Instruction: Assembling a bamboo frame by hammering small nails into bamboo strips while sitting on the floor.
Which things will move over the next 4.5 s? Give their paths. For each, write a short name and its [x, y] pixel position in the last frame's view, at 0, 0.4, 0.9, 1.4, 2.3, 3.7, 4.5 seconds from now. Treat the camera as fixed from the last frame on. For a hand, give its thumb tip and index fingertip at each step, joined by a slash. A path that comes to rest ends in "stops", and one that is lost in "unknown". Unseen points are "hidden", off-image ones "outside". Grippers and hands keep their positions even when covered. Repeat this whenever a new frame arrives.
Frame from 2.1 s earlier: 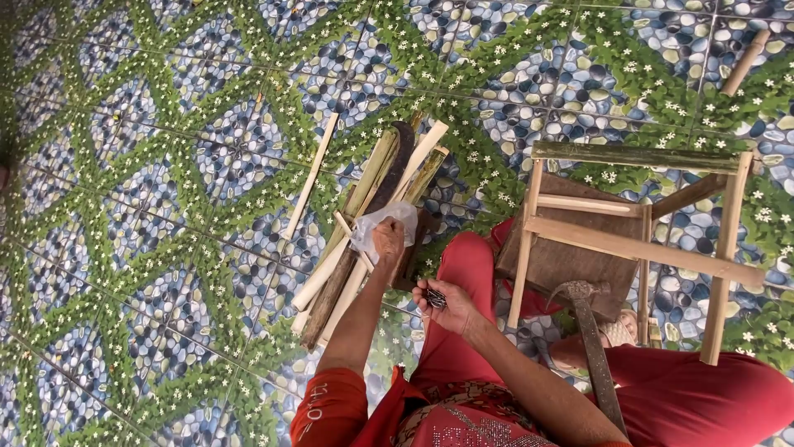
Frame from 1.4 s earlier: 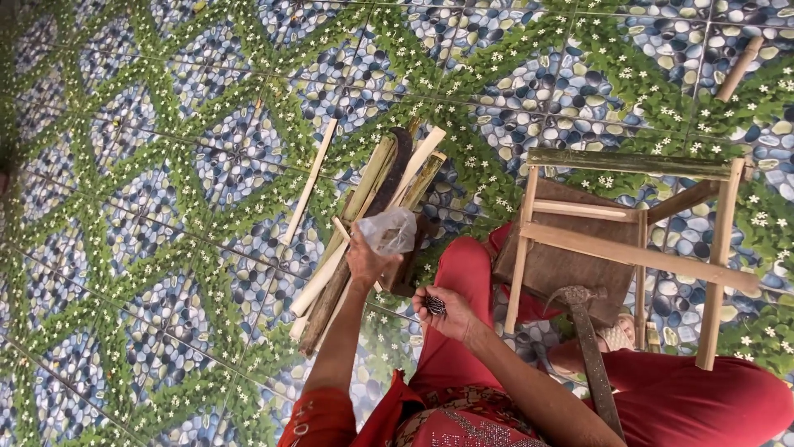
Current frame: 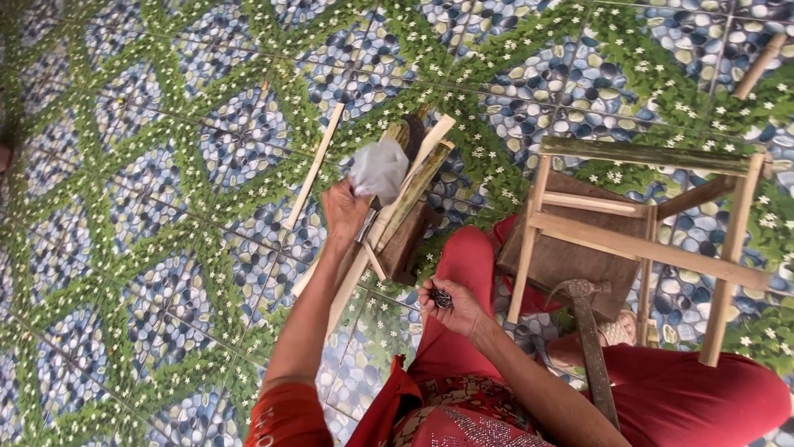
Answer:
translucent plastic bag: [378, 170] [451, 307] [554, 406] [604, 343] [613, 236] [610, 259] [609, 260]
bunch of small dark nails: [439, 297] [520, 337] [627, 396] [652, 356] [691, 294] [599, 228] [589, 229]
left hand: [369, 195]/[367, 195] [447, 311]/[413, 318] [551, 425]/[550, 432] [605, 321]/[608, 330] [613, 244]/[604, 228] [567, 261]/[563, 249] [564, 263]/[556, 268]
right hand: [434, 280]/[423, 284] [514, 316]/[506, 319] [624, 368]/[621, 374] [641, 363]/[638, 362] [703, 275]/[698, 269] [621, 236]/[615, 219] [590, 243]/[600, 226]

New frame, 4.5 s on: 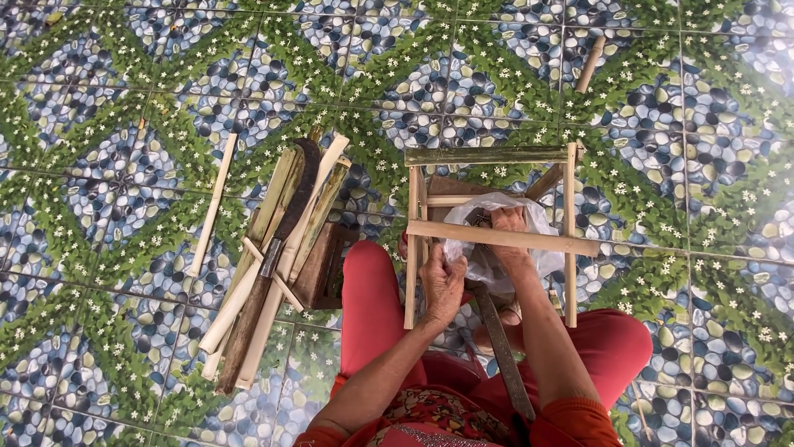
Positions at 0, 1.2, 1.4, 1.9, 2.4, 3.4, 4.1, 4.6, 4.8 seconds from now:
left hand: [458, 256]/[453, 262] [456, 251]/[448, 254] [458, 253]/[449, 255] [456, 252]/[450, 255] [456, 253]/[449, 255] [453, 251]/[445, 254] [451, 254]/[443, 250] [448, 254]/[437, 243] [448, 255]/[435, 244]
right hand: [485, 232]/[490, 215] [512, 217]/[515, 207] [512, 216]/[511, 206] [516, 212]/[516, 213] [515, 230]/[516, 221] [484, 244]/[493, 237] [487, 267]/[481, 268] [480, 228]/[473, 225] [490, 249]/[488, 237]

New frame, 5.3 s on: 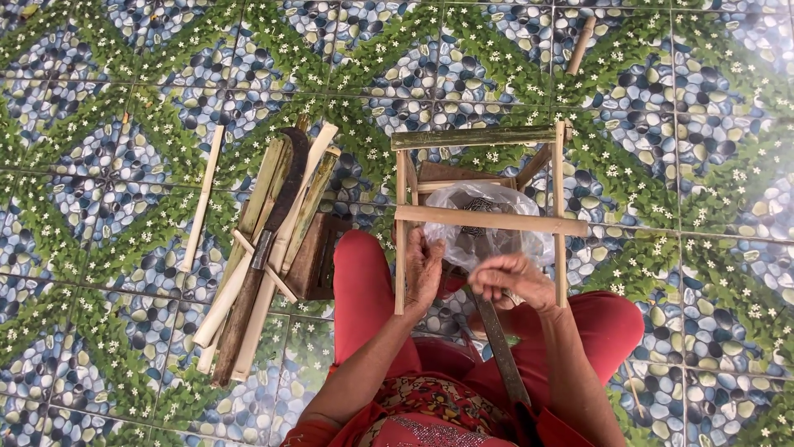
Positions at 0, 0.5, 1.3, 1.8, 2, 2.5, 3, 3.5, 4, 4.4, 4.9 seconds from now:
right hand: [479, 271]/[475, 271] [477, 212]/[472, 208] [484, 258]/[478, 255] [491, 222]/[490, 206] [492, 222]/[485, 204] [495, 223]/[487, 215] [483, 218]/[478, 205] [476, 206]/[487, 212] [478, 207]/[476, 209] [474, 209]/[478, 213] [476, 204]/[471, 192]

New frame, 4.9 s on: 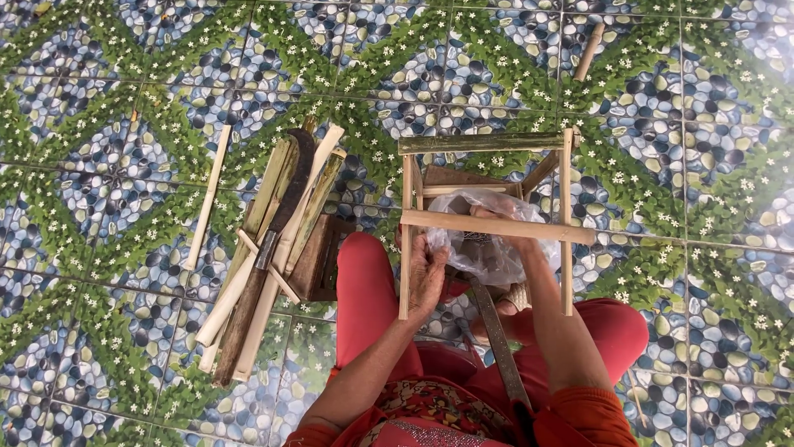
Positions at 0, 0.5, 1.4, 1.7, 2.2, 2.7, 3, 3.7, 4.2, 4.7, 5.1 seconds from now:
single small nail: hidden hidden [481, 248] [477, 266] [480, 270] [487, 269] [488, 270] [501, 276] [475, 278] hidden hidden
left hand: [446, 248]/[436, 237] [446, 247]/[443, 245] [455, 288]/[455, 286] [473, 276]/[474, 271] [480, 275]/[477, 272] [489, 272]/[486, 270] [493, 270]/[492, 267] [455, 251]/[490, 251] [456, 255]/[493, 251] [487, 268]/[492, 252] [484, 279]/[478, 260]
right hand: [482, 210]/[477, 198] [489, 214]/[482, 209] [486, 248]/[489, 242] [484, 255]/[492, 254] [486, 260]/[495, 261] [490, 266]/[493, 266] [495, 272]/[496, 265] [512, 275]/[507, 277] [478, 285]/[479, 280] [482, 282]/[480, 284] [505, 230]/[504, 233]

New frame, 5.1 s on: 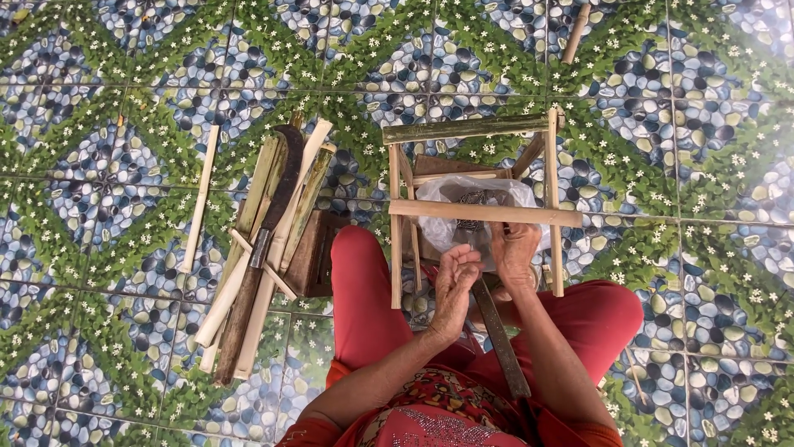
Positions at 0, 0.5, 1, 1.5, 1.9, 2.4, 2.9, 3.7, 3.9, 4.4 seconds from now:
single small nail: hidden hidden [504, 304] [390, 247] hidden hidden hidden hidden hidden hidden
left hand: [473, 267]/[467, 247] [482, 286]/[496, 278] [500, 307]/[500, 300] [378, 249]/[382, 247] [379, 222]/[382, 222] [385, 219]/[387, 219] [386, 215]/[388, 217] [387, 216]/[389, 216] [386, 216]/[389, 216] [385, 213]/[386, 210]
right hand: [494, 216]/[493, 220] [492, 288]/[486, 286] [502, 312]/[510, 305] [582, 237]/[594, 219] [561, 210]/[564, 196] [561, 185]/[570, 176] [560, 185]/[568, 178] [561, 189]/[566, 180] [562, 188]/[565, 181] [576, 184]/[582, 175]

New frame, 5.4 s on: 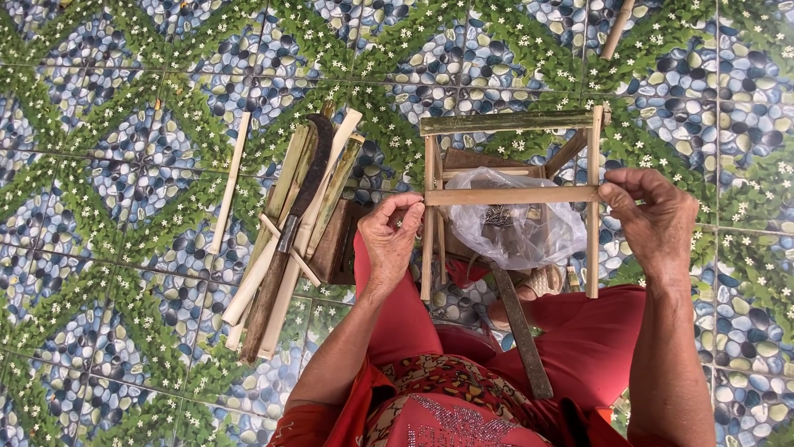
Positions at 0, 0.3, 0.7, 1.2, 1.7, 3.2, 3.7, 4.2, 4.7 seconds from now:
claw hammer with dark handle: [519, 327] [519, 327] [519, 327] [519, 327] [519, 327] [513, 316] [513, 340] [510, 286] [503, 271]
single small nail: hidden [417, 207] [446, 234] [447, 223] [452, 212] [438, 192] stops
left hand: [420, 204]/[420, 201] [416, 210]/[414, 205] [447, 236]/[449, 235] [449, 228]/[448, 230] [452, 215]/[452, 215] [434, 190]/[433, 193] [432, 188]/[434, 193] [433, 191]/[436, 192] [438, 196]/[435, 196]
right hand: [601, 186]/[609, 175] [606, 197]/[616, 188] [446, 240]/[448, 234] [452, 222]/[454, 228] [457, 216]/[452, 212] [507, 344]/[517, 328] [508, 375]/[515, 368] [495, 320]/[484, 292] [484, 291]/[472, 269]

